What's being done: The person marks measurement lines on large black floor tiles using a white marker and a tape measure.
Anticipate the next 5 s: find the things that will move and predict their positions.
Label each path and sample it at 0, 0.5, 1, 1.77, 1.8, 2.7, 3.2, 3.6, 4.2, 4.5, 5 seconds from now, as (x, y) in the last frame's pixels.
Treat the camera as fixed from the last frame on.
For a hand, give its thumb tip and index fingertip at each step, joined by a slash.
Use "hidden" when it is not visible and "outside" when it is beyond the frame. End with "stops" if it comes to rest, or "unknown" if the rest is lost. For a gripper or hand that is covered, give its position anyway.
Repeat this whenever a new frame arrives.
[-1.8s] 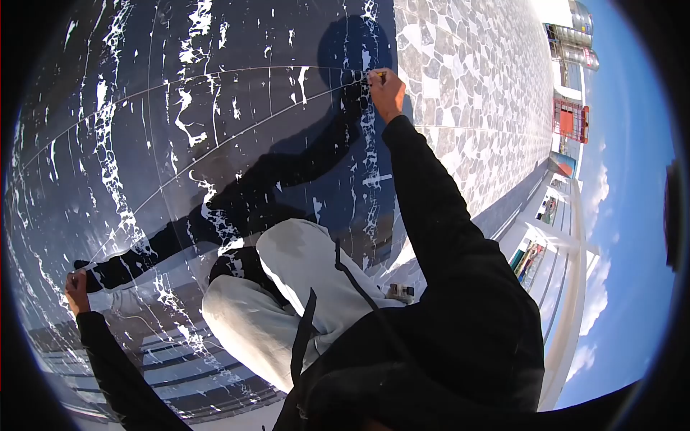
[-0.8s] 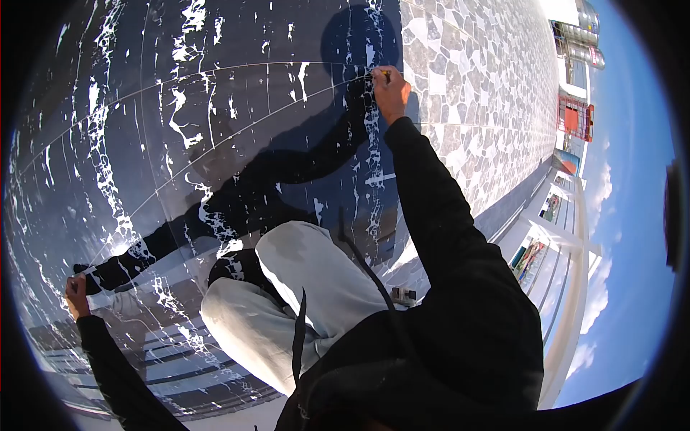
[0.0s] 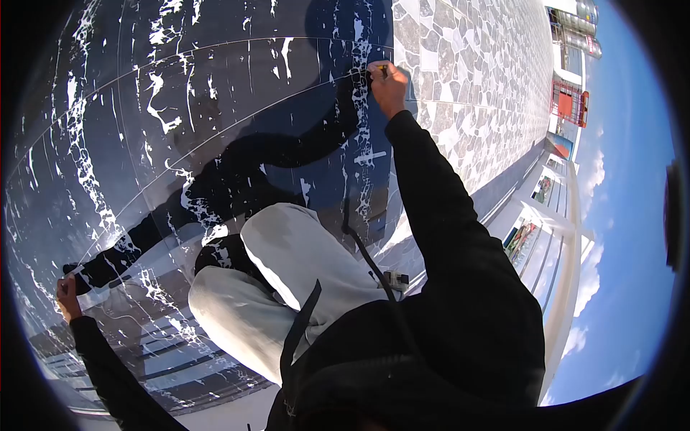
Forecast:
yellow and black marker: (383, 70) (389, 106) (390, 145) (386, 81) (385, 74) (375, 39) (377, 45) (380, 54) (381, 60) (389, 110) (390, 126)
thin white string: (203, 144) (212, 164) (223, 192) (208, 152) (206, 148) (191, 126) (193, 130) (197, 135) (202, 137) (215, 170) (221, 180)
right hand: (374, 67)/(374, 68) (379, 103)/(379, 103) (382, 143)/(382, 143) (376, 79)/(375, 80) (374, 72)/(374, 72) (366, 36)/(365, 38) (368, 41)/(367, 42) (370, 52)/(369, 52) (371, 60)/(371, 61) (379, 109)/(379, 110) (380, 123)/(381, 124)

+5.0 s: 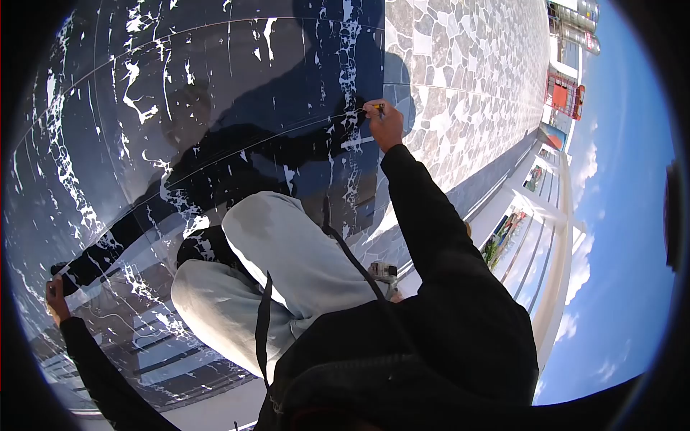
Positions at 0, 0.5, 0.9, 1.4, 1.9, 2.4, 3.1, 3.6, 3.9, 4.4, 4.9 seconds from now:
yellow and black marker: (379, 110) (378, 82) (363, 23) (362, 20) (361, 16) (359, 7) outside outside outside hidden hidden
thin white string: (201, 169) (195, 147) (172, 113) (177, 115) (166, 112) (153, 118) (111, 128) (106, 81) (87, 71) (52, 74) hidden
right hand: (369, 106)/(369, 107) (369, 80)/(367, 80) (355, 21)/(354, 21) unknown

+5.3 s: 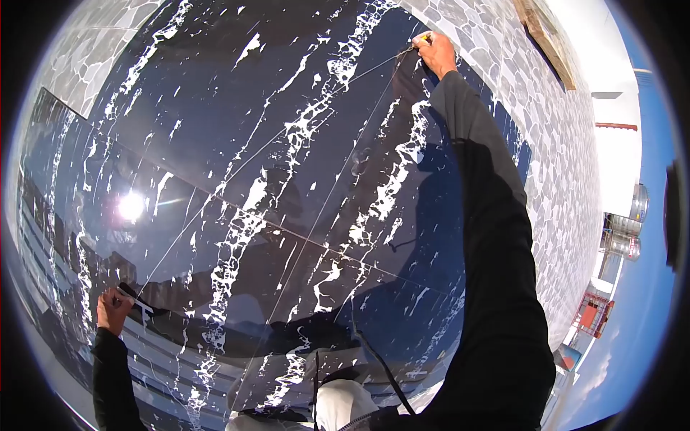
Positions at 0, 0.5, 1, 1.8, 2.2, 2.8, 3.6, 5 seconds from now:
yellow and black marker: (424, 39) (427, 41) (447, 71) (487, 229) (477, 286) (471, 304) (541, 278) hidden
thin white string: (248, 162) (249, 163) (269, 178) (330, 267) (334, 303) (327, 322) (309, 329) (233, 381)
left hand: (128, 301)/(120, 303) (128, 302)/(121, 305) (126, 299)/(120, 304) (122, 288)/(117, 293) (119, 282)/(114, 286) (128, 297)/(123, 299) (133, 309)/(121, 306) (127, 304)/(122, 301)
right hand: (415, 40)/(416, 41) (417, 41)/(418, 43) (442, 70)/(438, 73) (479, 229)/(479, 226) (470, 285)/(469, 284) (472, 303)/(471, 301) (542, 276)/(542, 272) unknown

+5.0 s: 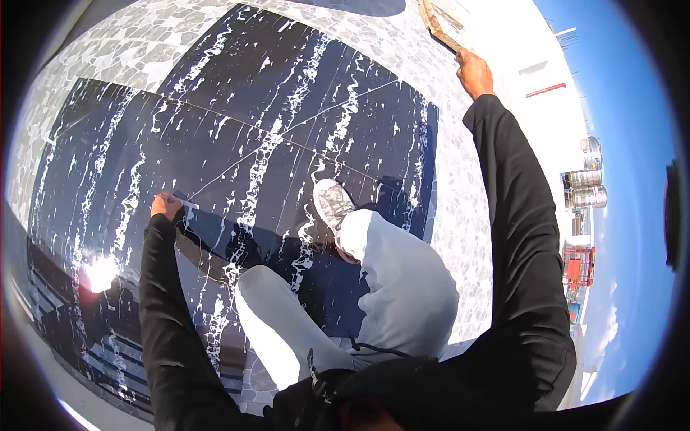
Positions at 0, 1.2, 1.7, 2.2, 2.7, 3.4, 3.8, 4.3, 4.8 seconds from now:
yellow and black marker: (459, 56) (304, 16) (289, 16) stops
thin white string: (296, 126) (243, 84) (233, 89) (231, 93) (230, 93) (229, 96) (225, 107) stops
right hand: (462, 65)/(462, 59) (298, 18)/(300, 17) (284, 18)/(284, 19) stops

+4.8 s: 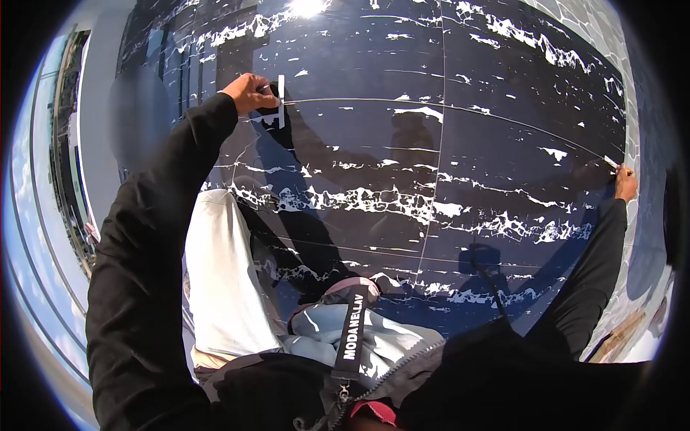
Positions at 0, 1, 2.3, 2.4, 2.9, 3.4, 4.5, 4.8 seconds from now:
yellow and black marker: (626, 170) (627, 172) (617, 207) (614, 218) (581, 278) (581, 279) (517, 341) (483, 357)
thin white string: (464, 109) (508, 122) (503, 146) (500, 154) (483, 201) (483, 199) (453, 259) (430, 273)
left hand: (276, 102)/(265, 101) (275, 99)/(259, 99) (271, 98)/(255, 98) (272, 99)/(256, 98) (269, 93)/(252, 92) (270, 94)/(252, 92) (271, 88)/(257, 90) (273, 86)/(261, 90)
right hand: (623, 162)/(623, 168) (625, 170)/(630, 170) (613, 202)/(614, 203) (610, 212)/(611, 213) (578, 273)/(578, 273) (579, 274)/(578, 274) (516, 336)/(516, 333) (484, 352)/(484, 350)

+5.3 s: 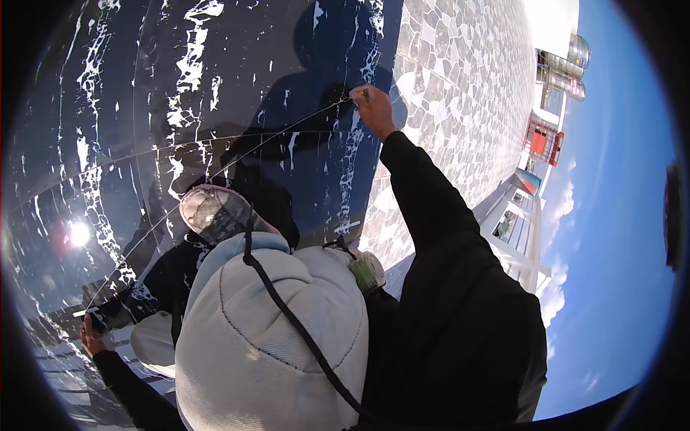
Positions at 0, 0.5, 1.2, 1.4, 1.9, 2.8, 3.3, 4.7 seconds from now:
yellow and black marker: (364, 94) (368, 128) (368, 130) (366, 134) (369, 137) (362, 84) outside (373, 135)
thin white string: (210, 178) (220, 183) (208, 206) (187, 219) (200, 219) (192, 178) (135, 124) (214, 206)
left hand: (84, 317)/(90, 319) (91, 319)/(87, 321) (86, 317)/(82, 305) (79, 307)/(80, 301) (80, 309)/(85, 322) (86, 315)/(83, 310) (85, 317)/(89, 325) (80, 314)/(84, 313)
right hand: (356, 95)/(356, 94) (360, 128)/(361, 128) (361, 131)/(361, 130) (360, 136)/(361, 134) (363, 135)/(362, 133) (355, 82)/(353, 80) outside (364, 133)/(363, 131)

